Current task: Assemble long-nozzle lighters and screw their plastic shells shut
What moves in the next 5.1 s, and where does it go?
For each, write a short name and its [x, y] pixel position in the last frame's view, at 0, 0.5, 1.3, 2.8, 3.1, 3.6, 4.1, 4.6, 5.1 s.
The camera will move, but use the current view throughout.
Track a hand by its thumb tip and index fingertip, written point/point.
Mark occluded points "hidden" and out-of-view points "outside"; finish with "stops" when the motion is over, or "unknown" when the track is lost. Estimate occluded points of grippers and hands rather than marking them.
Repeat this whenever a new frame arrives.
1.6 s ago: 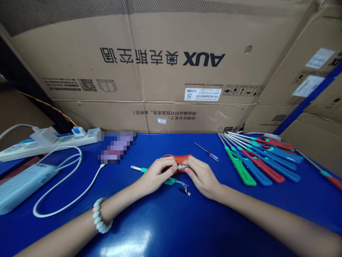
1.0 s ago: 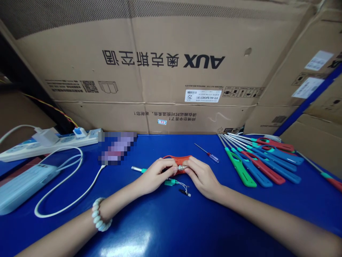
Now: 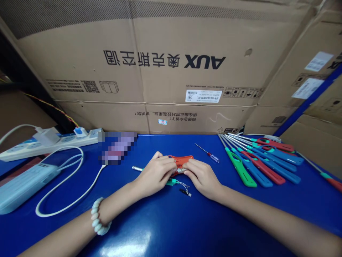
metal lighter nozzle with green collar and wires: [146, 171] [146, 171] [146, 171] [154, 175] [148, 173] [146, 172] [143, 171] stops
clear lighter gas tank: [182, 171] [183, 171] [190, 157] [189, 181] [189, 181] [185, 187] [188, 183] [188, 181] [187, 186]
left hand: [175, 168]/[172, 177] [174, 170]/[174, 178] [169, 163]/[169, 167] [168, 187]/[162, 183] [169, 181]/[172, 180] [171, 179]/[172, 180] [173, 180]/[174, 183] [172, 179]/[172, 182] [173, 178]/[177, 177]
right hand: [185, 170]/[183, 174] [185, 170]/[184, 174] [192, 158]/[188, 161] [190, 183]/[191, 187] [189, 184]/[191, 187] [185, 190]/[188, 195] [187, 188]/[190, 186] [189, 181]/[190, 183] [188, 188]/[189, 191]

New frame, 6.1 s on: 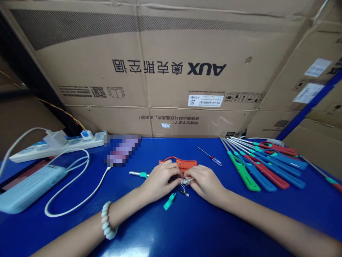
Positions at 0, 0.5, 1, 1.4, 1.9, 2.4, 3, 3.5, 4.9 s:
clear lighter gas tank: [189, 181] [190, 170] [189, 170] [189, 170] [188, 172] stops
left hand: [182, 179]/[182, 181] [182, 172]/[184, 175] [181, 169]/[182, 175] [181, 169]/[181, 174] stops
right hand: [189, 178]/[187, 181] [188, 173]/[190, 174] [187, 174]/[187, 172] [186, 174]/[187, 172] [186, 174]/[189, 176] stops

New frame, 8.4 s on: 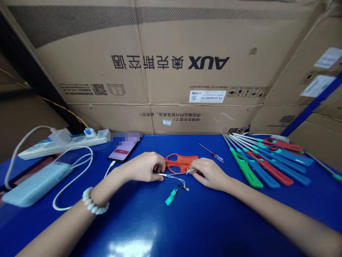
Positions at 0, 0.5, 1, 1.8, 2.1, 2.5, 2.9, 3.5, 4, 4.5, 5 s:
metal lighter nozzle with green collar and wires: [159, 174] [159, 178] [156, 170] [156, 171] [156, 170] [156, 171] [156, 170] [156, 169] [156, 170] [156, 171] [145, 173]
clear lighter gas tank: [192, 171] [194, 173] [194, 163] [190, 167] [189, 170] stops
left hand: [162, 179]/[162, 175] [163, 180]/[167, 183] [162, 168]/[165, 172] [162, 169]/[166, 173] [162, 169]/[167, 172] [164, 169]/[167, 172] [163, 167]/[168, 170] [164, 166]/[168, 168] [162, 166]/[165, 169] [162, 168]/[163, 172] [164, 170]/[164, 173]
right hand: [192, 171]/[194, 175] [195, 172]/[194, 177] [192, 165]/[193, 165] [192, 167]/[190, 166] [192, 170]/[191, 170] [193, 171]/[191, 171] [193, 171]/[190, 170] [192, 170]/[188, 167] [192, 170]/[191, 173] stops

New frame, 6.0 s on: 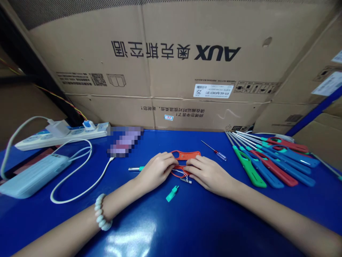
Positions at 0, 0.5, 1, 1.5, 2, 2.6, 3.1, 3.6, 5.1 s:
green plastic trigger: [172, 194] [172, 194] [172, 194] [172, 194] [172, 194] [172, 194] [172, 193] [174, 191] [176, 167]
left hand: [174, 165]/[178, 167] [174, 164]/[178, 167] [175, 166]/[176, 169] [174, 167]/[176, 168] [175, 169]/[178, 168] [171, 163]/[173, 167] [176, 198]/[171, 189] [174, 195]/[176, 193] [173, 164]/[175, 166]
right hand: [190, 174]/[185, 170] [190, 173]/[186, 171] [189, 174]/[186, 171] [190, 173]/[185, 170] [194, 176]/[185, 170] [196, 170]/[192, 173] [188, 185]/[190, 183] [191, 177]/[191, 180] [191, 168]/[191, 171]

